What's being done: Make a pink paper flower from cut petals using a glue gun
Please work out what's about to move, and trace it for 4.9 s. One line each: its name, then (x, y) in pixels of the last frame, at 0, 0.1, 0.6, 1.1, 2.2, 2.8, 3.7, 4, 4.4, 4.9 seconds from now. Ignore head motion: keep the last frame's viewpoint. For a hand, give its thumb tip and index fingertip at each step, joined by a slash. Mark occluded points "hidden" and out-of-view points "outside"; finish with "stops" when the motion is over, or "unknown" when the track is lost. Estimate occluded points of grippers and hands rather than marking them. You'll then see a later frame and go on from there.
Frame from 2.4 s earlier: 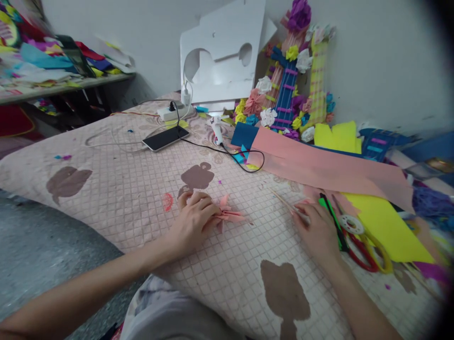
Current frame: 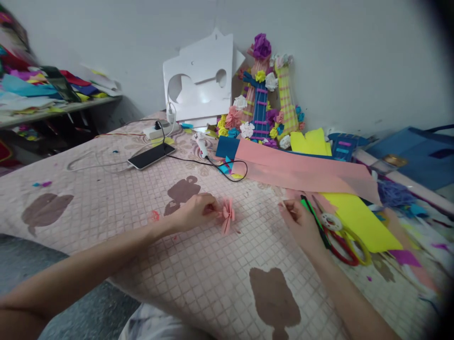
thin wooden stick: (287, 208) (275, 211) (242, 216) (225, 224) (235, 221) (236, 220) (240, 223) stops
left hand: (216, 215)/(217, 217) (217, 215)/(219, 214) (228, 241)/(222, 231) (223, 238)/(223, 232) (219, 227)/(217, 231) (216, 222)/(218, 221) (222, 223)/(225, 223) (225, 226)/(228, 225) (219, 221)/(222, 225) (222, 224)/(225, 226)
right hand: (278, 208)/(276, 210) (270, 211)/(269, 212) (251, 228)/(247, 227) (229, 235)/(232, 237) (240, 235)/(240, 238) (252, 226)/(246, 227) (254, 226)/(251, 228) (253, 226)/(251, 228) (253, 226)/(251, 229) (250, 227)/(250, 231)

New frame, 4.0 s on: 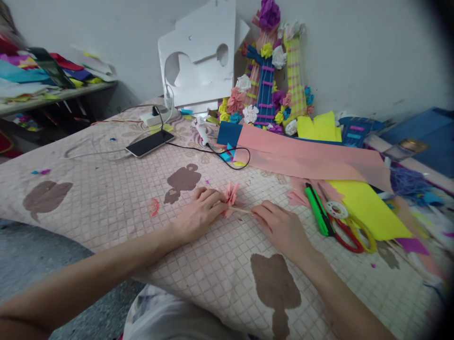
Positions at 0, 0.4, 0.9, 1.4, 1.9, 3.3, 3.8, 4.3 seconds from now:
thin wooden stick: (242, 210) (241, 210) (240, 212) (238, 212) (238, 212) hidden (270, 221) (272, 223)
left hand: (226, 213)/(229, 211) (220, 208)/(223, 212) (223, 210)/(226, 213) (224, 211)/(225, 212) (225, 207)/(224, 210) stops
right hand: (255, 213)/(254, 215) (255, 213)/(253, 215) (252, 214)/(252, 218) (249, 215)/(247, 217) (249, 216)/(247, 217) (231, 211)/(226, 212) stops

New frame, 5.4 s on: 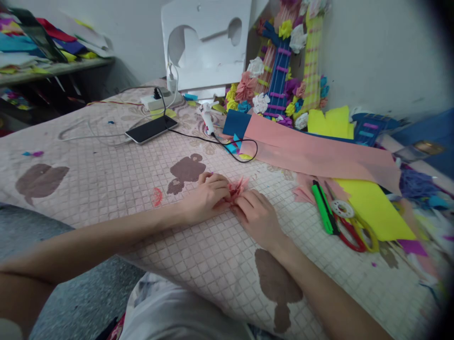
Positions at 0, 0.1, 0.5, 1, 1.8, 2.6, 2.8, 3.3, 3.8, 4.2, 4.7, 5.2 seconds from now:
pink paper flower: (237, 190) (238, 190) (240, 188) (239, 189) (240, 195) (242, 196) (240, 198) (240, 200) (239, 205) stops
thin wooden stick: hidden hidden hidden hidden (289, 228) (246, 207) (246, 206) (262, 208) (245, 211) (245, 212) (246, 213) (269, 223)
right hand: (235, 205)/(235, 207) (236, 205)/(236, 207) (237, 204)/(236, 203) (238, 206)/(237, 206) (238, 209)/(239, 206) (244, 213)/(246, 213) (241, 217)/(242, 214) (236, 223)/(234, 220) (244, 213)/(245, 214) stops

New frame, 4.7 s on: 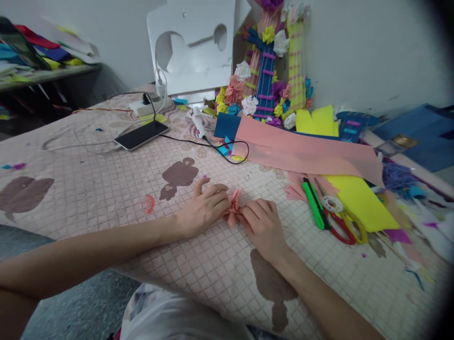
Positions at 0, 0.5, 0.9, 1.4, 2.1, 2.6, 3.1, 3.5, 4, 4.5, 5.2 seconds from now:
thin wooden stick: (240, 214) (262, 222) (282, 230) hidden hidden (242, 216) (248, 218) (283, 200) (277, 197) (277, 196) (273, 196)
left hand: (229, 208)/(228, 207) (228, 207)/(228, 207) (227, 207)/(231, 208) (228, 209)/(228, 209) (227, 210)/(230, 211) (226, 211)/(229, 210) (225, 210)/(228, 210) (222, 210)/(225, 211) (223, 211)/(226, 210) (215, 206)/(216, 200) (212, 194)/(223, 187)
right hand: (240, 213)/(240, 218) (239, 213)/(239, 217) (237, 214)/(236, 216) (236, 214)/(236, 217) (235, 215)/(234, 217) (246, 220)/(246, 221) (266, 227)/(263, 228) (287, 206)/(286, 206) (279, 202)/(280, 201) (281, 201)/(281, 202) (277, 200)/(278, 202)

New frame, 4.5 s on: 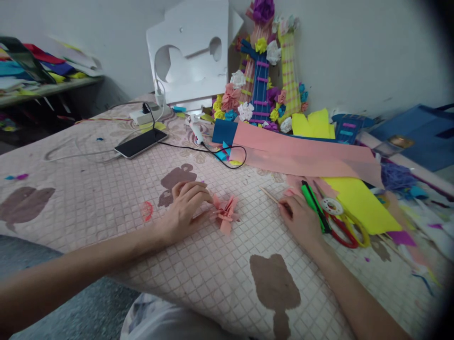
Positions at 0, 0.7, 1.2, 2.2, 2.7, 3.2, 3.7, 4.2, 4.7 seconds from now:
pink paper flower: (225, 213) (223, 213) (222, 211) (225, 208) (225, 208) (216, 195) (209, 191) (210, 189) (215, 192)
thin wooden stick: (275, 200) (271, 200) (268, 194) (267, 194) (268, 193) (264, 190) (260, 186) (256, 183) (256, 183)
white hot glue gun: (196, 128) (196, 128) (196, 128) (196, 128) (196, 128) (196, 128) (195, 123) (229, 106) (256, 149)
left hand: (212, 212)/(214, 206) (210, 200)/(221, 193) (212, 200)/(217, 198) (217, 201)/(227, 209) (219, 200)/(225, 200) (206, 203)/(211, 188) (189, 184)/(195, 178) (195, 184)/(200, 181) (208, 192)/(211, 193)
right hand: (280, 205)/(280, 207) (276, 204)/(277, 207) (273, 200)/(274, 203) (272, 200)/(274, 202) (272, 199)/(273, 202) (253, 174)/(251, 174) (190, 133)/(193, 132) (223, 120)/(226, 125) (247, 163)/(245, 160)

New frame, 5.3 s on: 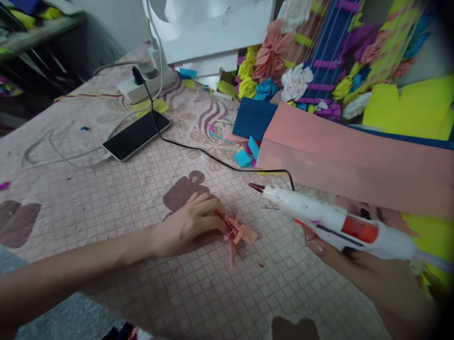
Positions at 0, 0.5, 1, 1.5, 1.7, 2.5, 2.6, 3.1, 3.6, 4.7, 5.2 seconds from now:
white hot glue gun: (337, 228) (331, 237) (325, 245) (296, 260) (287, 256) (274, 251) (273, 251) (271, 251) (274, 253) (342, 249) (358, 249)
left hand: (224, 236)/(228, 236) (228, 240)/(231, 237) (228, 238)/(233, 226) (223, 233)/(227, 224) (224, 232)/(226, 231) (225, 237)/(225, 236) (225, 238)/(225, 237) (224, 240)/(226, 239) (225, 238)/(225, 237) (233, 236)/(240, 224) (237, 240)/(241, 219)

